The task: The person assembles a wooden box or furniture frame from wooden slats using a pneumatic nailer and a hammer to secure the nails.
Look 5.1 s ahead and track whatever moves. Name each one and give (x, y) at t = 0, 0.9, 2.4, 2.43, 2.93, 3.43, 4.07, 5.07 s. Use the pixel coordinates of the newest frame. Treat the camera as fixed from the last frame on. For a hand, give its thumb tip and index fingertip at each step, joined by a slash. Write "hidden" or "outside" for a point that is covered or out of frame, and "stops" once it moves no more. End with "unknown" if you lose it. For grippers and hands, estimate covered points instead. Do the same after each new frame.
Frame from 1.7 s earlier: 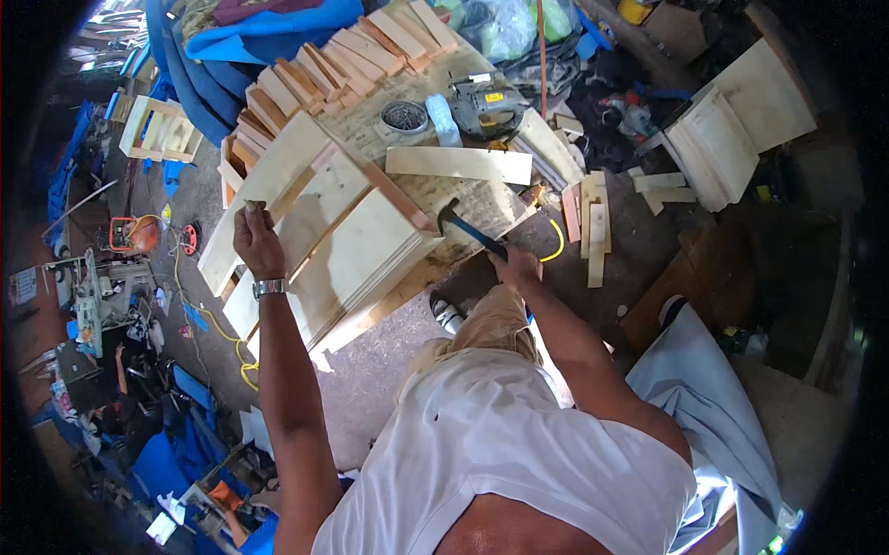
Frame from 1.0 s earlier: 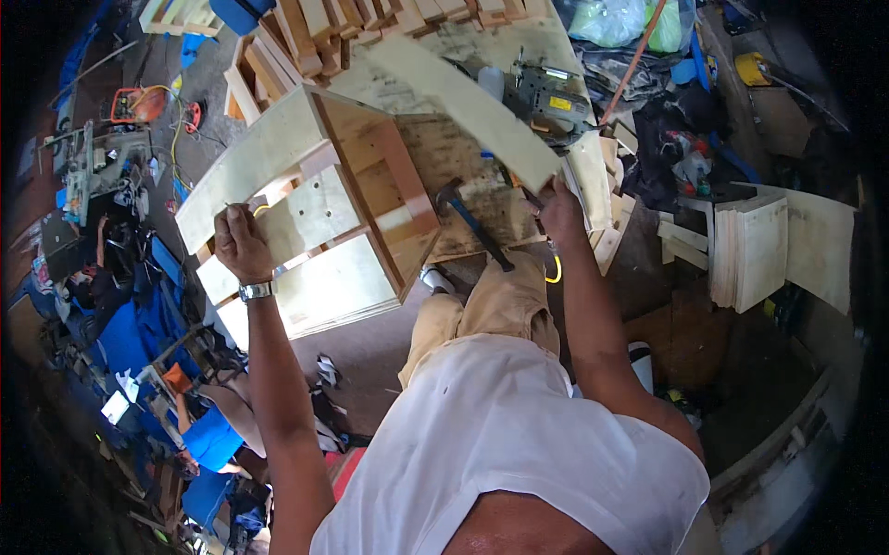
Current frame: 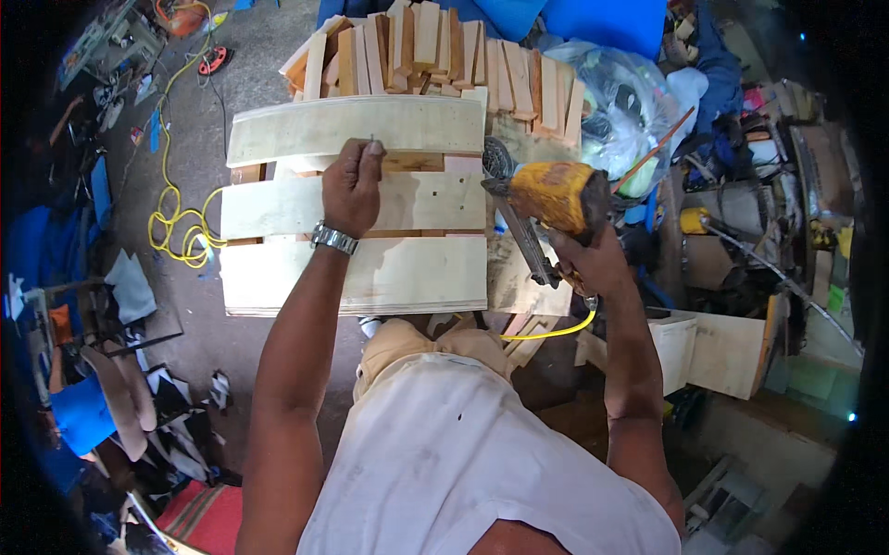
wooden slatted box frame: (356, 205) (367, 198) (371, 194) (371, 194) (364, 197) (372, 199) (367, 206) (367, 199)
yellow pneumatic nail gun: (549, 208) (522, 205) (502, 208) (501, 209) (499, 223) (248, 171) (193, 182) (197, 214)
small metal nail: (372, 139) (369, 132) (368, 127) (370, 127) hidden hidden hidden (209, 308)
left hand: (375, 147)/(380, 157) (376, 140)/(377, 150) (371, 135)/(381, 145) (372, 134)/(382, 145) (360, 172)/(358, 173) (221, 262)/(223, 237) (234, 262)/(227, 233) (202, 314)/(212, 309)
right hand: (552, 235)/(551, 227) (527, 227)/(549, 235) (511, 238)/(525, 217) (511, 242)/(524, 219) (519, 252)/(529, 226) (272, 198)/(301, 192) (212, 196)/(244, 192) (219, 236)/(244, 229)

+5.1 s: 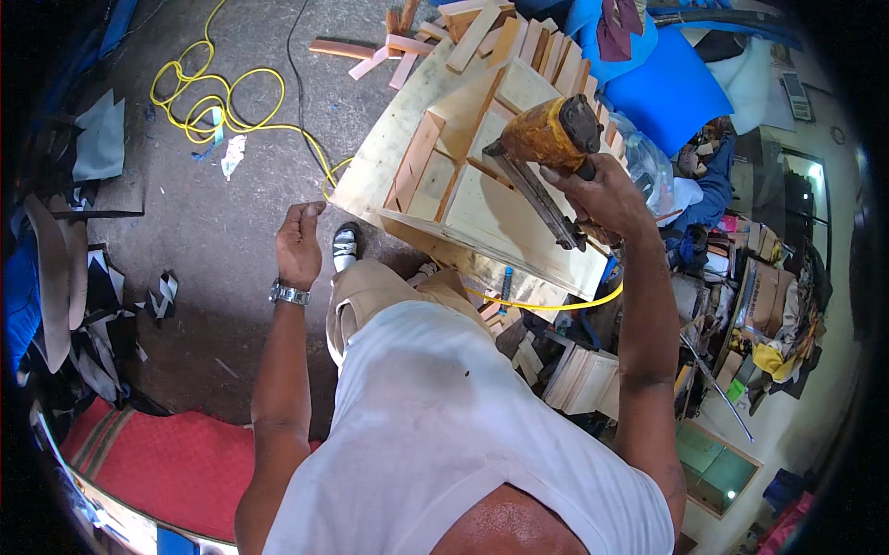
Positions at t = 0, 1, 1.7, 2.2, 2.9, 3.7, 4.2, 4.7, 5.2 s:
wooden slatted box frame: (493, 180) (493, 180) (493, 180) (493, 180) (491, 175) (404, 183) (493, 208) (519, 210) (503, 187)
yellow pneumatic nail gun: (549, 146) (566, 148) (586, 218) (608, 327) (546, 287) (558, 287) stops
small metal nail: (322, 204) (297, 221) hidden hidden hidden hidden hidden hidden hidden
left hand: (312, 208)/(320, 206) (288, 224)/(296, 224) (301, 208)/(308, 202) (495, 171)/(494, 185) (606, 227)/(591, 201) (593, 129)/(542, 138) (451, 30)/(453, 76) (270, 144)/(287, 159) (307, 132)/(314, 140)
right hand: (547, 176)/(566, 188) (561, 175)/(576, 190) (592, 258)/(592, 238) (590, 344)/(589, 339) (525, 297)/(535, 292) (523, 229)/(501, 227) (661, 272)/(634, 258) (495, 131)/(486, 152) (623, 208)/(618, 202)

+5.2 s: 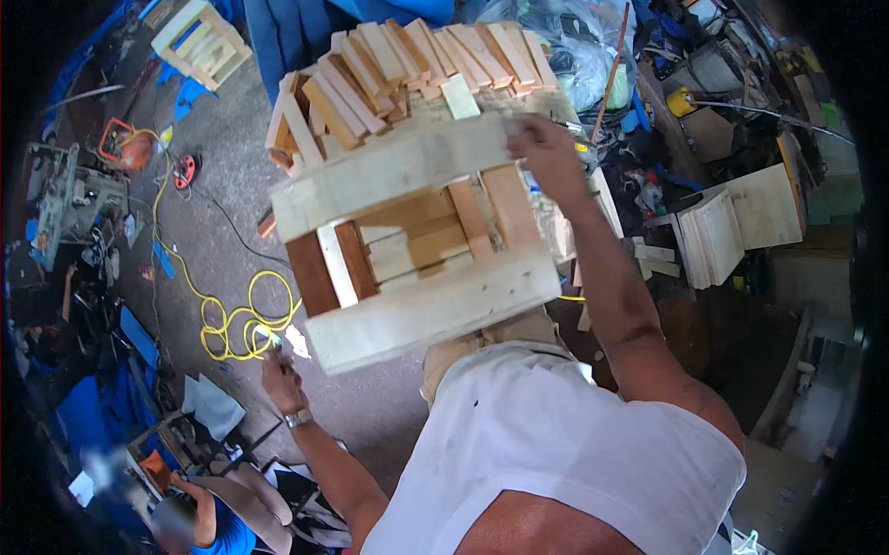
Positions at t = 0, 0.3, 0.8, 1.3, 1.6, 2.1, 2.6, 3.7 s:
pale plywood slat: (460, 97) (460, 97) (499, 109) (581, 77) (435, 225) (410, 234) (420, 248) (410, 217)
left hand: (271, 353)/(282, 348) (328, 423)/(345, 423) (365, 470)/(379, 470) (256, 375)/(269, 366) (256, 342)/(262, 337) (292, 282)/(289, 274) (295, 306)/(291, 313) (287, 272)/(283, 275)
right hand: (504, 144)/(500, 139) (514, 183)/(517, 187) (522, 175)/(525, 170) (641, 162)/(633, 149) (552, 175)/(542, 166) (514, 182)/(520, 156) (534, 231)/(531, 212) (528, 191)/(528, 177)

